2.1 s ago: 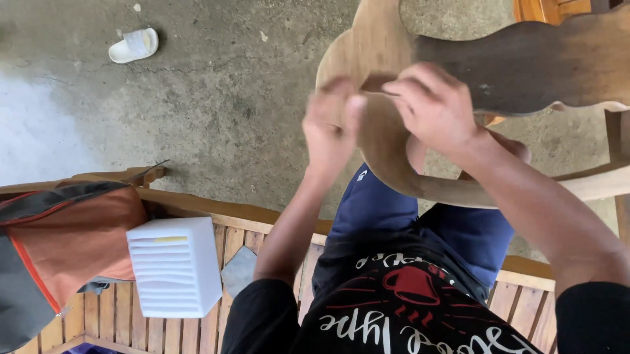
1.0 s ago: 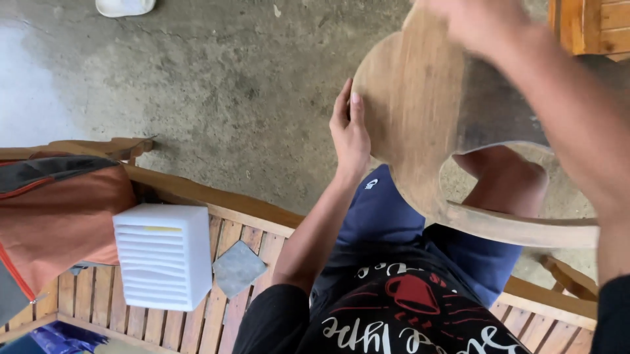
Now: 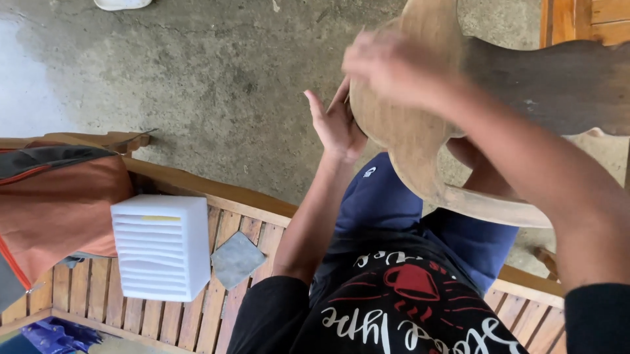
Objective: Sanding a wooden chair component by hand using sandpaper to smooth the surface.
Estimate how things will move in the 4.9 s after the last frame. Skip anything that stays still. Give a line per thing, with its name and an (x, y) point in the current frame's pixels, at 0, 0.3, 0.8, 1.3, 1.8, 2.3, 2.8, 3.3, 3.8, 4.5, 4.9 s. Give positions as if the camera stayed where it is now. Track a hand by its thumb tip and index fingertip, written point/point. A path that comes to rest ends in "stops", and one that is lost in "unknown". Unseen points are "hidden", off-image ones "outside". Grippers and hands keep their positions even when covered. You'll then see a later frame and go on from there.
reddish-brown sandpaper piece: (371, 55) (374, 42) (358, 105) (361, 110) (361, 124) (378, 41) (375, 76) (372, 110) (369, 143) (435, 30) (438, 103)
left hand: (306, 91)/(357, 71) (299, 96)/(360, 75) (303, 96)/(355, 77) (292, 103)/(365, 93) (287, 102)/(357, 99) (289, 103)/(362, 96) (313, 94)/(371, 94) (322, 95)/(369, 90) (312, 95)/(371, 93) (338, 113)/(369, 98) (385, 114)/(349, 86)
right hand: (369, 69)/(354, 74) (376, 43)/(366, 36) (361, 137)/(347, 127) (358, 149)/(344, 126) (364, 153)/(352, 139) (366, 54)/(360, 43) (386, 187)/(371, 168) (396, 200)/(389, 188) (373, 158)/(360, 142) (426, 34)/(437, 8) (489, 242)/(482, 246)

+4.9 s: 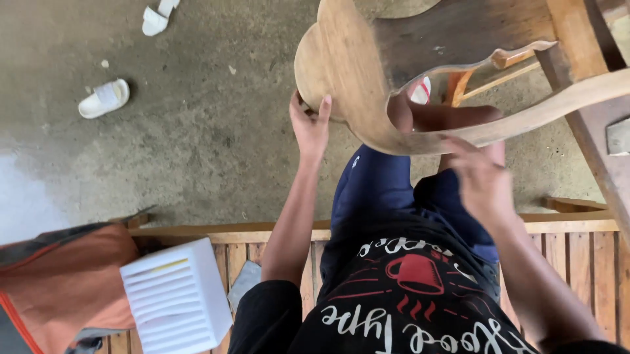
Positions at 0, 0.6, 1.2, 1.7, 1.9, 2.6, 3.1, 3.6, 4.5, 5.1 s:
reddish-brown sandpaper piece: (369, 71) (407, 150) (363, 105) (352, 74) (356, 73) (357, 78) (355, 74) (361, 77) (352, 79) (348, 70)
left hand: (331, 94)/(298, 89) (395, 155)/(396, 161) (382, 117)/(386, 99) (370, 88)/(373, 63) (376, 87)/(378, 64) (379, 90)/(380, 70) (376, 85)/(377, 69) (378, 89)/(383, 71) (368, 102)/(378, 77) (381, 92)/(366, 59)
right hand: (454, 160)/(449, 165) (423, 168)/(425, 142) (408, 156)/(420, 120) (410, 164)/(426, 138) stops

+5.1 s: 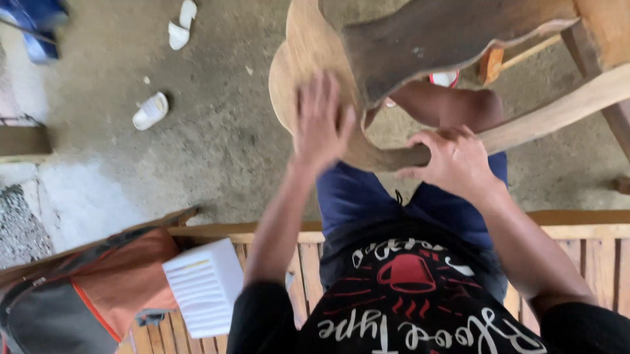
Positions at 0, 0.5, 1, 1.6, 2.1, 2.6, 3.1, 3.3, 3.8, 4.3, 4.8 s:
reddish-brown sandpaper piece: (316, 88) (310, 73) (323, 85) (310, 103) (302, 63) (295, 91) (294, 1) (293, 60) (288, 7) (293, 4) (298, 3)
left hand: (354, 107)/(335, 73) (344, 87)/(325, 57) (356, 99)/(343, 70) (279, 108)/(297, 101) (270, 116)/(297, 104) (272, 115)/(300, 101) (276, 117)/(301, 105) (275, 116)/(299, 103) (274, 117)/(300, 108) stops
right hand: (398, 176)/(412, 143) (400, 173)/(415, 145) (407, 175)/(420, 146) (310, 140)/(287, 111) (297, 96)/(288, 63) (298, 130)/(283, 96) (275, 31)/outside (292, 99)/(289, 53) (278, 36)/outside outside (310, 12)/(294, 15)

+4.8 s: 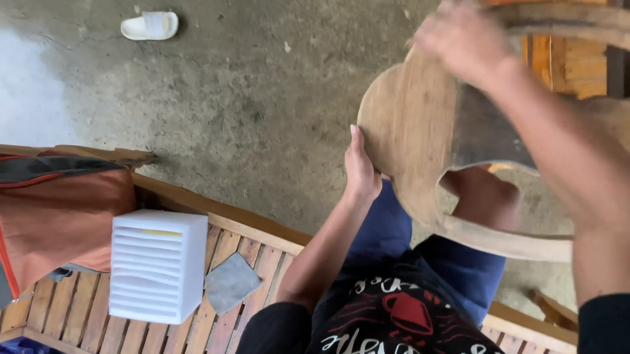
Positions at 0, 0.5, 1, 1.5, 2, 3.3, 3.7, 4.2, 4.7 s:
reddish-brown sandpaper piece: (429, 31) (422, 40) (407, 54) (392, 67) (378, 88) (404, 180) (396, 175) (406, 146) (410, 160)
left hand: (352, 125)/(376, 129) (351, 123)/(372, 124) (338, 128)/(380, 127) (329, 132)/(379, 119) (320, 139)/(375, 126) (334, 128)/(378, 128) (327, 125)/(381, 126) (328, 128)/(384, 128) (340, 128)/(378, 127)
right hand: (435, 47)/(418, 40) (428, 59)/(395, 57) (402, 81)/(371, 85) (398, 77)/(386, 56) (380, 98)/(366, 84) (408, 205)/(391, 195) (395, 195)/(379, 192) (421, 165)/(394, 154) (443, 162)/(401, 173)

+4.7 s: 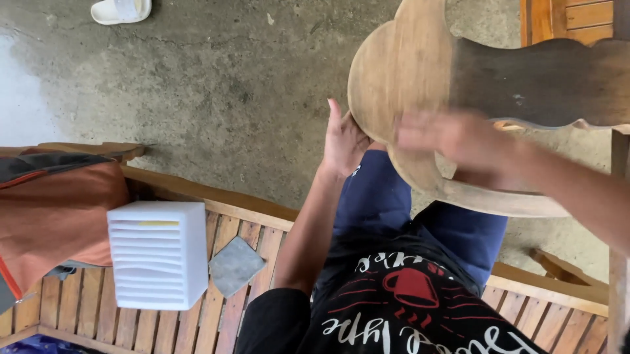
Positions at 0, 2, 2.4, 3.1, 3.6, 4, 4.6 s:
reddish-brown sandpaper piece: (407, 129) hidden (393, 91) (385, 90) (379, 89) (383, 37) (369, 82)
left hand: (329, 100)/(371, 97) (341, 101)/(369, 88) (340, 94)/(374, 87) (344, 99)/(370, 87) (325, 105)/(369, 96) (324, 109)/(373, 95) (318, 109)/(372, 94)
right hand: (441, 128)/(398, 144) (402, 52)/(387, 32) (388, 115)/(380, 96) unknown

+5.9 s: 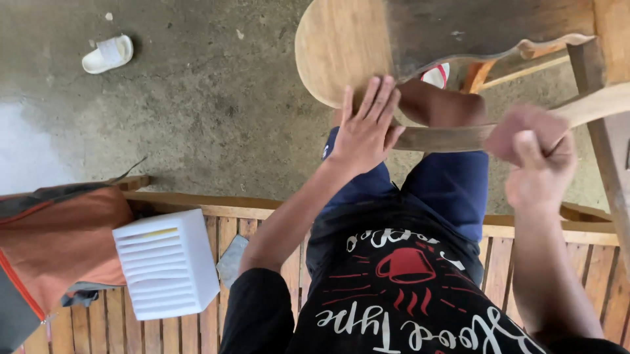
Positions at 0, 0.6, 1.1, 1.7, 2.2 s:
reddish-brown sandpaper piece: (525, 134) (517, 137) (499, 135) (527, 130) (617, 92)
left hand: (399, 118)/(389, 83) (348, 108)/(325, 99) (380, 129)/(377, 136) (449, 154)/(453, 118) (468, 152)/(464, 117)
right hand: (526, 128)/(527, 116) (487, 150)/(490, 130) (505, 157)/(490, 130) (534, 145)/(528, 123) (623, 116)/(620, 101)

